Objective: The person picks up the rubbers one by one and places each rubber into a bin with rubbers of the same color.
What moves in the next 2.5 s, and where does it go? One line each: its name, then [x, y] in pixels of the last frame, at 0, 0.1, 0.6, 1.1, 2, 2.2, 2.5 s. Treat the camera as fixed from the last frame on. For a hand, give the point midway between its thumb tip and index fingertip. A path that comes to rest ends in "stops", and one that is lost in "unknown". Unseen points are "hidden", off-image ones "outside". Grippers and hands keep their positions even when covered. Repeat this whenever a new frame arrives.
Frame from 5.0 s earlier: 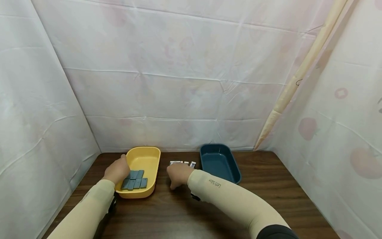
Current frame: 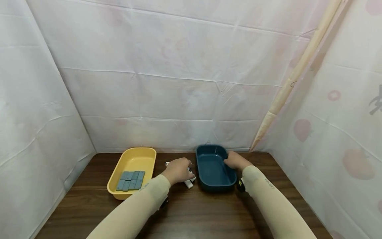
white rectangular eraser: [193, 178] [193, 178] [193, 176] [192, 175] [195, 157] [203, 160] hidden
left hand: [191, 175] [191, 176] [191, 179] [189, 181] [196, 157] [204, 162] unknown

